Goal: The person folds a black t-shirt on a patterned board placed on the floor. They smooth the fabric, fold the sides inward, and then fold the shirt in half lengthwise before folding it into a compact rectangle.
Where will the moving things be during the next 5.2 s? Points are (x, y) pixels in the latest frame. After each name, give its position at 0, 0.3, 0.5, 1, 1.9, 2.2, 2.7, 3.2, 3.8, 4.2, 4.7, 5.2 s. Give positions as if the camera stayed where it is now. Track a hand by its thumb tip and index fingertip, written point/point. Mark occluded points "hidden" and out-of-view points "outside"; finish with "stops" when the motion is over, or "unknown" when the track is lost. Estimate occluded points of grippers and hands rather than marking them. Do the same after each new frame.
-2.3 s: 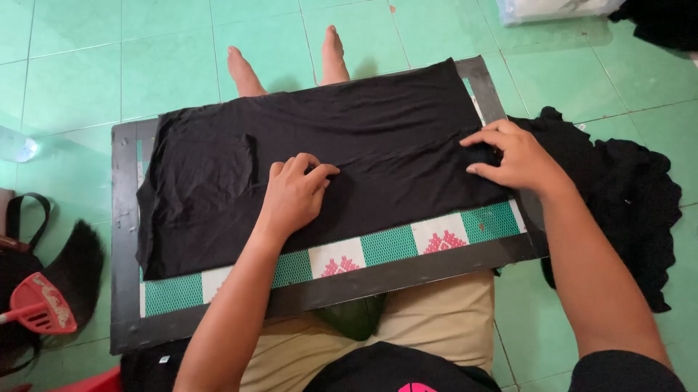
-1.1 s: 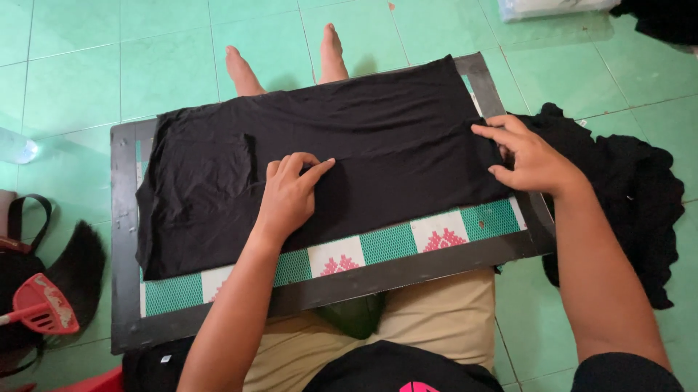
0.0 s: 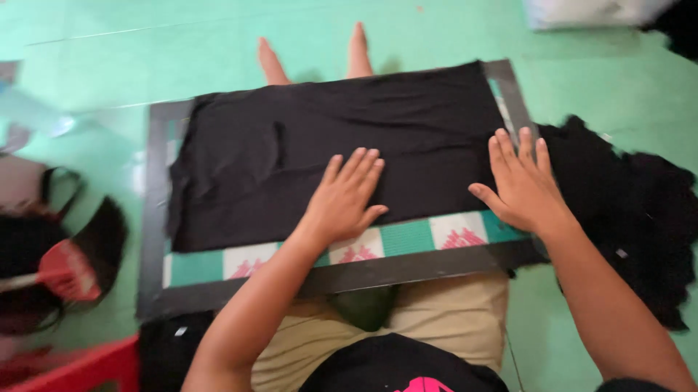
black t-shirt: (347, 156) (350, 160) (356, 157) (341, 154) (331, 146) (333, 150) (341, 154) (339, 151) (344, 155) (341, 159) (333, 158) (334, 162)
left hand: (387, 210)/(379, 162) (381, 200)/(377, 172) (346, 183)/(349, 157) (329, 201)/(320, 162) (283, 159)/(289, 165) (273, 165)/(280, 159) (283, 165)/(275, 163) (236, 200)/(197, 165) (270, 240)/(225, 205) (218, 224)/(195, 204) (226, 222)/(192, 206) (224, 225)/(191, 208)
right hand: (473, 191)/(494, 143) (443, 190)/(450, 138) (447, 189)/(454, 138) (377, 206)/(361, 158) (345, 210)/(323, 166) (345, 212)/(322, 165) (344, 213)/(327, 163) (346, 213)/(328, 164) (346, 215)/(329, 165) (326, 181)/(317, 157) (263, 140)/(277, 125) (199, 164)/(182, 145)

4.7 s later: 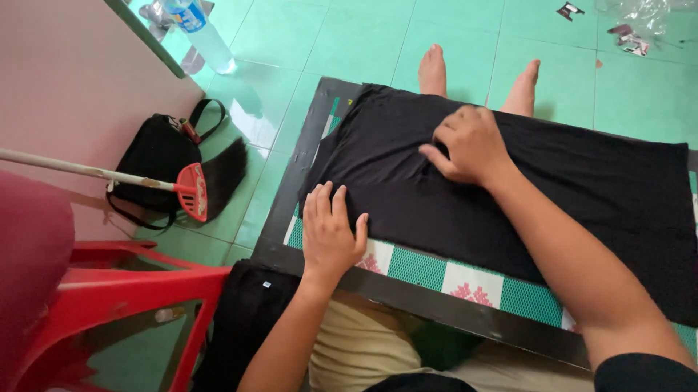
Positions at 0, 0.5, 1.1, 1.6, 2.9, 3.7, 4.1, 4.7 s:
left hand: (365, 214)/(343, 188) (365, 217)/(342, 190) (366, 170)/(361, 136) (382, 144)/(384, 113) (375, 225)/(360, 178) (306, 207)/(304, 196) (294, 222)/(309, 192) (368, 231)/(369, 197)
right hand: (422, 150)/(439, 140) (352, 149)/(344, 126) (379, 189)/(380, 153) (381, 187)/(391, 148) (392, 188)/(399, 146) stops

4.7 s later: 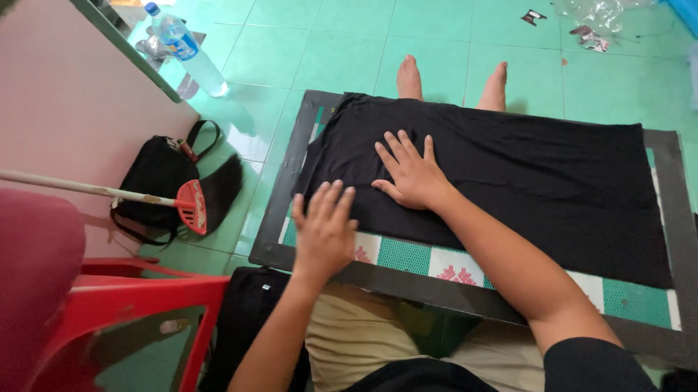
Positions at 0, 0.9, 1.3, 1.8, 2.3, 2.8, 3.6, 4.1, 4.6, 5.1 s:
black t-shirt: (471, 183) (471, 184) (482, 179) (480, 186) (489, 186) (482, 187) (476, 179) (469, 180) stops
left hand: (353, 221)/(352, 190) (383, 217)/(363, 181) (398, 224)/(383, 189) (524, 244)/(531, 204) (529, 244)/(533, 195) (529, 246)/(532, 197) (376, 164)/(372, 132) (378, 162)/(358, 124) (375, 162)/(354, 127) (349, 116)/(356, 104)
right hand: (374, 184)/(378, 147) (374, 184)/(378, 146) (428, 206)/(435, 162) (591, 237)/(609, 195) (576, 251)/(605, 200) (609, 264)/(659, 212) (435, 200)/(434, 158) (391, 158)/(401, 123) (407, 134)/(412, 117) (406, 137)/(403, 130)

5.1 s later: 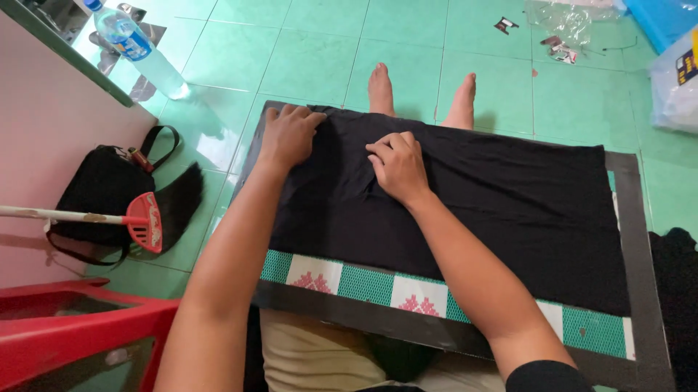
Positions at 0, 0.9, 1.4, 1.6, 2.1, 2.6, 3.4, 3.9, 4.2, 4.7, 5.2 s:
black t-shirt: (436, 205) (439, 209) (440, 213) (440, 214) (439, 213) (441, 215) (438, 219) (436, 220) (432, 219) (431, 214) (435, 208)
left hand: (313, 131)/(320, 118) (274, 170)/(279, 166) (265, 240)/(264, 236) (263, 241)/(264, 238) (299, 220)/(298, 199) (303, 237)/(273, 182) (294, 278)/(270, 243) (285, 278)/(251, 249) (271, 261)/(261, 236) (301, 239)/(279, 186) (340, 237)/(327, 190)
right hand: (372, 156)/(369, 148) (360, 187)/(359, 178) (354, 239)/(350, 229) (355, 247)/(350, 235) (331, 230)/(330, 205) (331, 249)/(344, 199) (289, 218)/(280, 188) (282, 224)/(281, 182) (290, 229)/(303, 174) (337, 252)/(347, 198) (447, 240)/(470, 192)

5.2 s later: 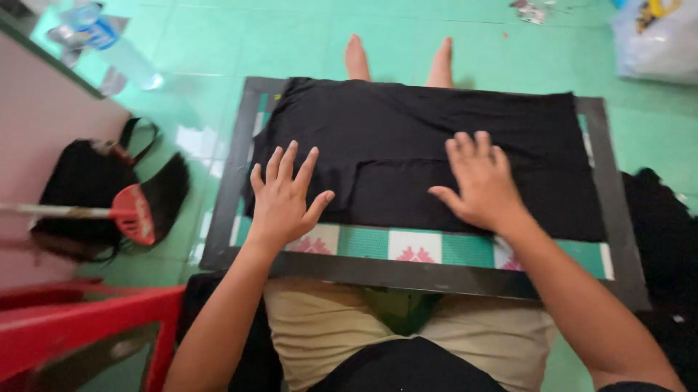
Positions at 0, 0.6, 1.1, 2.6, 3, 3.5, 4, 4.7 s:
black t-shirt: (420, 159) (420, 175) (417, 194) (409, 190) (411, 189) (410, 191) (409, 193) (402, 189)
left hand: (332, 195)/(315, 152) (338, 217)/(320, 168) (380, 202)/(366, 161) (406, 160)/(401, 141) (311, 166)/(304, 138) (287, 225)/(269, 190) (299, 186)/(258, 154) (299, 185)/(270, 152)
right hand: (435, 191)/(451, 142) (500, 235)/(527, 182) (517, 195)/(524, 161) (508, 163)/(532, 118) (385, 211)/(380, 161) (346, 277)/(336, 253) (283, 155)/(268, 126) (357, 170)/(342, 133)

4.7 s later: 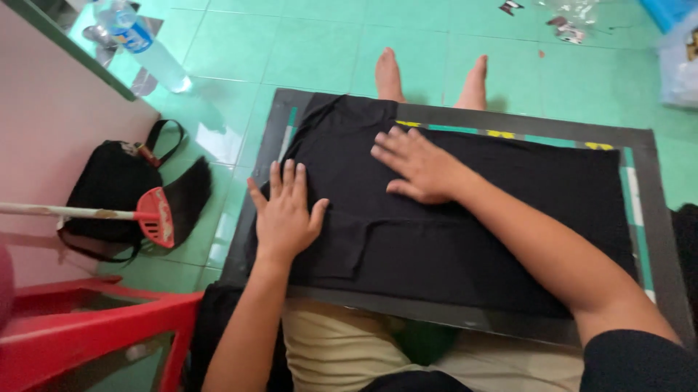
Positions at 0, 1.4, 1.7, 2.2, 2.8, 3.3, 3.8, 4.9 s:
black t-shirt: (434, 212) (442, 214) (441, 213) (441, 215) (442, 213) (443, 211) (445, 213) (449, 214)
left hand: (328, 201)/(301, 166) (489, 184)/(488, 146) (497, 186)/(490, 142) (501, 188)/(492, 141) (500, 189)/(486, 141) (407, 177)/(393, 137) (416, 177)/(401, 128) (328, 178)/(306, 147)
right hand: (387, 189)/(374, 150) (496, 199)/(501, 157) (540, 173)/(553, 135) (596, 181)/(616, 143) (556, 178)/(576, 140) (514, 184)/(518, 148) (516, 186)/(518, 150) (409, 189)/(408, 144)

